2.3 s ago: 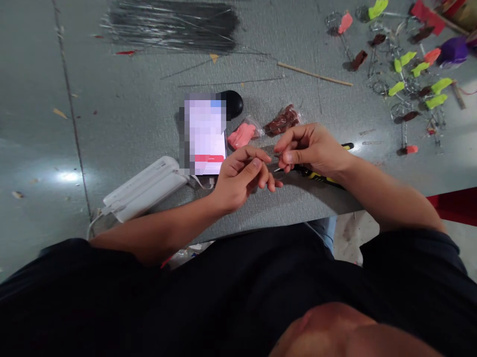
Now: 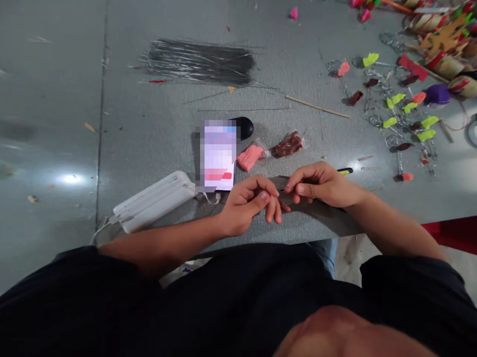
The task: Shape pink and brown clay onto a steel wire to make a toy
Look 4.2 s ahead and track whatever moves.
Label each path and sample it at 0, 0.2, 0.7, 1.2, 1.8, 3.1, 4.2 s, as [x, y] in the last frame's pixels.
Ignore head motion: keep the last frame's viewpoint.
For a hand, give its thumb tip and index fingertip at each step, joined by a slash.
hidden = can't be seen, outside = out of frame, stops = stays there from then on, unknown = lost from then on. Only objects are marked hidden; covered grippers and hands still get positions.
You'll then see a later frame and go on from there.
short thin steel wire: [282, 196] [283, 196] [288, 200] [285, 212] [284, 191] [283, 208] [281, 205]
left hand: [273, 195]/[275, 196] [280, 201]/[280, 195] [290, 213]/[279, 223] [290, 216]/[267, 220] [287, 200]/[274, 206] [289, 208]/[281, 214] [287, 207]/[268, 208]
right hand: [293, 191]/[286, 193] [294, 201]/[290, 206] [297, 204]/[297, 209] [288, 216]/[299, 216] [285, 204]/[298, 203] [281, 218]/[286, 217] [285, 211]/[286, 209]

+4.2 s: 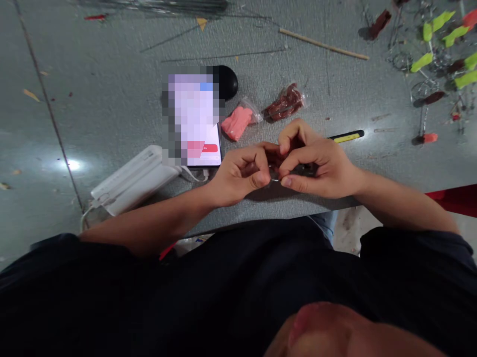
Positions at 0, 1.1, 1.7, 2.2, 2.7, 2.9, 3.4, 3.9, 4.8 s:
short thin steel wire: [274, 179] [269, 162] [268, 169] [265, 168] [263, 166] [266, 169] [263, 158] [261, 156] [259, 155]
left hand: [280, 182]/[260, 183] [267, 154]/[254, 180] [268, 158]/[256, 182] [268, 155]/[255, 178] [266, 150]/[255, 174] [272, 155]/[257, 173] [260, 138]/[260, 164] [253, 129]/[255, 162] [253, 131]/[255, 162]
right hand: [279, 186]/[281, 184] [274, 164]/[268, 167] [270, 171]/[272, 176] [267, 172]/[269, 174] [268, 169]/[266, 173] [268, 172]/[268, 173] [276, 165]/[259, 157] [277, 165]/[260, 154] [277, 164]/[260, 152]

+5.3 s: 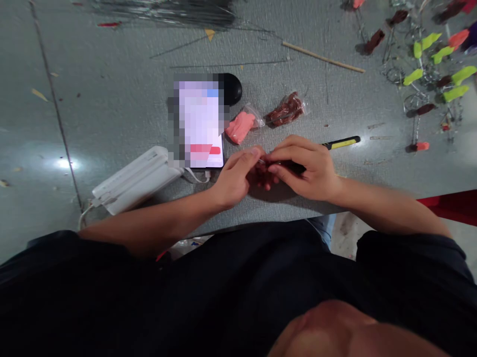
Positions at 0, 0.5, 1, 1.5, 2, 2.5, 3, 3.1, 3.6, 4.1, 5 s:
short thin steel wire: [264, 163] [269, 169] [263, 168] [262, 163] [260, 167] [269, 174] [265, 181] [265, 183] [267, 183] [273, 161] [272, 168]
left hand: [264, 143]/[263, 171] [271, 159]/[266, 184] [261, 147]/[266, 181] [261, 142]/[253, 177] [265, 149]/[257, 167] [277, 163]/[263, 176] [269, 168]/[263, 173] [269, 170]/[264, 173] [275, 170]/[265, 177] [263, 141]/[255, 177] [272, 158]/[249, 181]
right hand: [272, 168]/[264, 166] [269, 170]/[267, 175] [265, 170]/[263, 173] [270, 172]/[263, 162] [267, 170]/[269, 180] [260, 182]/[276, 178] [264, 184]/[268, 196] [261, 189]/[268, 200] [263, 194]/[274, 201] [277, 180]/[276, 180] unknown

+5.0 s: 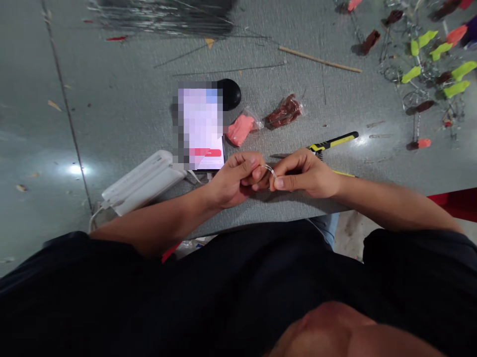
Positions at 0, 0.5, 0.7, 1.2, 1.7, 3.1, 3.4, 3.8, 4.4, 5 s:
short thin steel wire: [270, 169] [262, 168] [263, 169] [264, 179] [270, 186] [273, 173] [273, 172] [267, 171] [266, 169] [269, 172]
left hand: [269, 159]/[249, 182] [269, 149]/[239, 172] [268, 144]/[240, 172] [259, 163]/[245, 183] [272, 177]/[252, 192] [275, 171]/[260, 188] [275, 171]/[265, 188] [262, 162]/[253, 183] [263, 157]/[250, 181] [268, 164]/[260, 185]

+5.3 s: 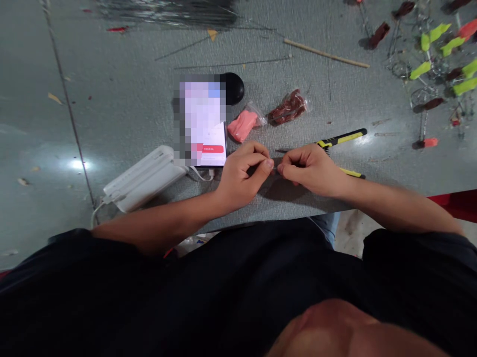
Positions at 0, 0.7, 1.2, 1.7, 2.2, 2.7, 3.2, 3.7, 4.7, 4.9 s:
left hand: [272, 161]/[270, 176] [279, 165]/[277, 175] [274, 167]/[264, 179] [272, 162]/[265, 176] [276, 171]/[268, 179] [258, 158]/[274, 168] [264, 162]/[274, 171] [270, 161]/[274, 179] [270, 160]/[266, 184] [271, 161]/[262, 187]
right hand: [272, 171]/[294, 180] [280, 170]/[289, 180] [278, 173]/[284, 183] [276, 168]/[271, 174] [278, 172]/[280, 179] [279, 168]/[282, 175] [279, 165]/[284, 172] [273, 170]/[279, 175] stops

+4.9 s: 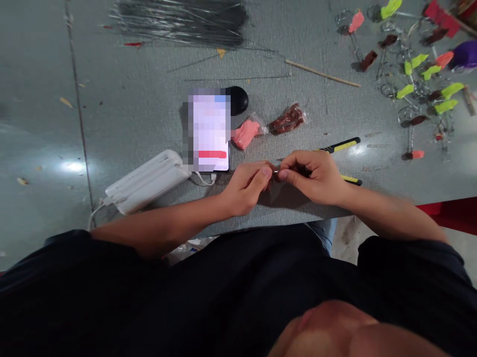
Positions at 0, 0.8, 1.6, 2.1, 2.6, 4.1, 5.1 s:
left hand: [272, 167]/[263, 191] [273, 166]/[266, 188] [270, 167]/[264, 187] [283, 181]/[269, 190] [276, 179]/[272, 188] [273, 171]/[267, 188] [274, 172]/[279, 176]
right hand: [272, 178]/[280, 181] [274, 176]/[291, 187] [277, 175]/[287, 188] [275, 176]/[293, 184] [279, 172]/[292, 181] [282, 167]/[278, 173] [284, 171]/[285, 170]

